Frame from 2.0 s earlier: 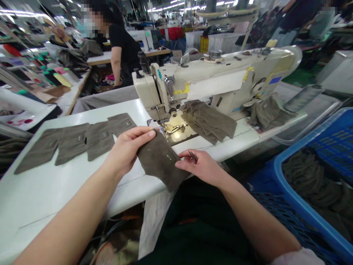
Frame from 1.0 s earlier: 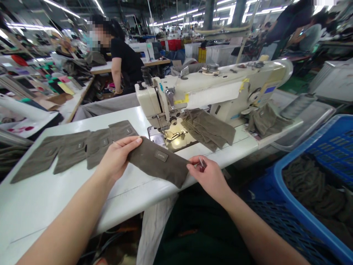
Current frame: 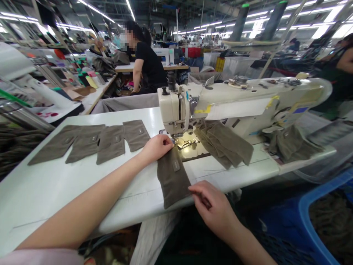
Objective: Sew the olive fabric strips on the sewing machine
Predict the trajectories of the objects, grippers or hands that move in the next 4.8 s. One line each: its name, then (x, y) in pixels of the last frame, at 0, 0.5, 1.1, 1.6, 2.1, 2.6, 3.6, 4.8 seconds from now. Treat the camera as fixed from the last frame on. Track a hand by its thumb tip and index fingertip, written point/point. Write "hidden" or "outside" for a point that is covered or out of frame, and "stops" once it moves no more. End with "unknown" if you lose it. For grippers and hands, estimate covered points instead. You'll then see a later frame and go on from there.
olive fabric strip with label: (173, 175) (172, 175) (171, 174) (171, 171) (172, 168) (172, 168) (172, 169) (169, 163)
small metal thread snips: (205, 201) (200, 200) (199, 200) (197, 197) (201, 194) (206, 197) (196, 203) (193, 193)
left hand: (172, 145)/(170, 148) (172, 144)/(169, 147) (172, 143)/(169, 146) (171, 142)/(168, 144) (184, 195)/(186, 189) (182, 196)/(187, 189) (181, 175)/(184, 162) (178, 169)/(182, 157)
right hand: (196, 196)/(188, 192) (195, 193)/(187, 193) (194, 193)/(187, 194) (193, 190)/(187, 193) (197, 190)/(192, 190) (202, 192)/(194, 189) (198, 197)/(187, 190) (194, 190)/(184, 185)

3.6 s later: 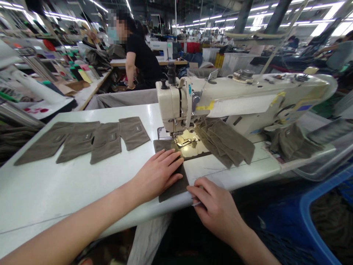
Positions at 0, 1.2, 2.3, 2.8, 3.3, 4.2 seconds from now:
olive fabric strip with label: (171, 169) (168, 162) (164, 145) (162, 140) (162, 135) (158, 129)
olive fabric strip with label: hidden hidden hidden hidden (225, 138) (212, 157)
small metal thread snips: (197, 203) (193, 193) (187, 171) (223, 160) (238, 153) (250, 161)
left hand: (181, 175)/(184, 160) (178, 169)/(182, 156) (177, 174)/(181, 167) (175, 166)/(178, 159) (173, 157)/(176, 152) (171, 149)/(175, 145)
right hand: (199, 197)/(187, 190) (195, 190)/(184, 185) (185, 170)/(180, 165) (217, 154)/(213, 151) (233, 148)/(231, 149) (238, 152)/(236, 157)

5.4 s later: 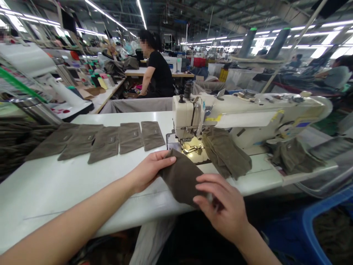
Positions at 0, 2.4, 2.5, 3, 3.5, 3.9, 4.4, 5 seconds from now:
olive fabric strip with label: (152, 135) (117, 139) (113, 138) (87, 141) (75, 147) (24, 148) (66, 138) (66, 138)
olive fabric strip with label: (183, 177) hidden hidden hidden hidden hidden (217, 157) (228, 164)
small metal thread snips: (215, 202) hidden hidden hidden hidden hidden (191, 174) (239, 153)
left hand: (180, 160)/(180, 162) (114, 158)/(118, 159) (111, 156)/(115, 157) (86, 161)/(92, 160) (71, 163)/(76, 162) (13, 169)/(36, 153) (105, 161)/(119, 151) (202, 172)/(214, 166)
right hand: (197, 192)/(196, 185) (121, 123)/(125, 119) (121, 123)/(125, 119) (97, 128)/(102, 123) (81, 132)/(87, 128) (45, 122)/(54, 116) (184, 171)/(181, 173) (230, 155)/(232, 153)

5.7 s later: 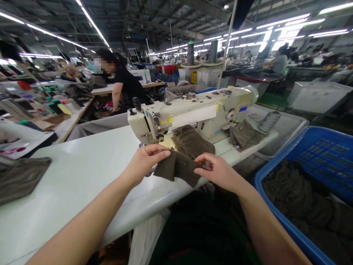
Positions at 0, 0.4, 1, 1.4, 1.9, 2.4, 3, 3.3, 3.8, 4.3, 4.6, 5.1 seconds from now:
olive fabric strip with label: (179, 166) (168, 176) (148, 186) (148, 180) (147, 178) (147, 178) (147, 177) (144, 170) (144, 168) (142, 162) (141, 159) (139, 155)
small metal thread snips: (205, 165) (210, 167) (181, 199) (179, 199) (176, 198) (177, 201) (175, 196) (176, 204) (175, 199) (195, 163) (202, 160) (212, 154)
left hand: (171, 153)/(168, 153) (154, 159)/(154, 161) (152, 158)/(150, 161) (152, 156)/(150, 159) (152, 155)/(150, 158) (152, 154)/(150, 158) (152, 153)/(149, 154) (159, 194)/(164, 192) (159, 197)/(165, 189) (161, 190)/(164, 180) (160, 185)/(162, 177) (157, 178)/(160, 172)
right hand: (195, 170)/(194, 165) (195, 170)/(195, 170) (171, 199)/(166, 198) (174, 192)/(166, 194) (172, 193)/(166, 196) (172, 194)/(167, 196) (172, 192)/(167, 194) (177, 197)/(166, 193) (177, 194)/(166, 191) (189, 160)/(189, 156) (195, 157)/(195, 157) (205, 148)/(204, 150)

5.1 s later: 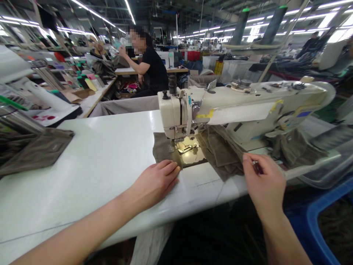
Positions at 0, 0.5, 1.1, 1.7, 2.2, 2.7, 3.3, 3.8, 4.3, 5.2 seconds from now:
olive fabric strip with label: (166, 151) (163, 145) (162, 140) (159, 136) (157, 136) (111, 140) stops
olive fabric strip with label: (232, 146) (238, 157) (237, 159) (239, 159) (220, 166) (198, 173) (170, 182) (185, 193) (196, 193) (171, 187)
small metal thread snips: (257, 168) (285, 183) (282, 186) (287, 185) (276, 196) (261, 209) (240, 228) (247, 202) (251, 185) (208, 214)
left hand: (178, 178)/(181, 171) (175, 170)/(178, 164) (174, 161)/(177, 157) (173, 155)/(176, 151) (171, 156)/(174, 151) (140, 156)/(145, 153) (162, 170)/(171, 164) (185, 231)/(194, 168) (169, 175)/(167, 174) (172, 152)/(171, 154)
right hand: (247, 158)/(243, 159) (268, 167)/(265, 169) (266, 169)/(263, 171) (271, 170)/(268, 172) unknown

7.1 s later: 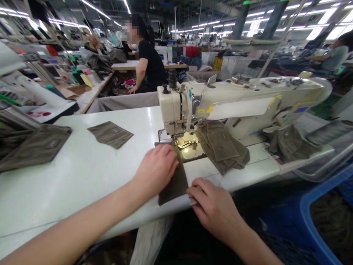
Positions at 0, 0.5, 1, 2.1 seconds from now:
olive fabric strip with label: (173, 177) (169, 165) (168, 158) (164, 145)
olive fabric strip with label: (222, 141) (222, 141) (222, 141) (242, 155)
small metal thread snips: (195, 203) (195, 201) (222, 165) (285, 168)
left hand: (175, 164)/(174, 163) (175, 201)/(185, 191) (178, 191)/(185, 183) (175, 169)/(180, 166)
right hand: (196, 199)/(188, 197) (198, 197)/(187, 193) (218, 162)/(212, 157) (260, 152)/(264, 158)

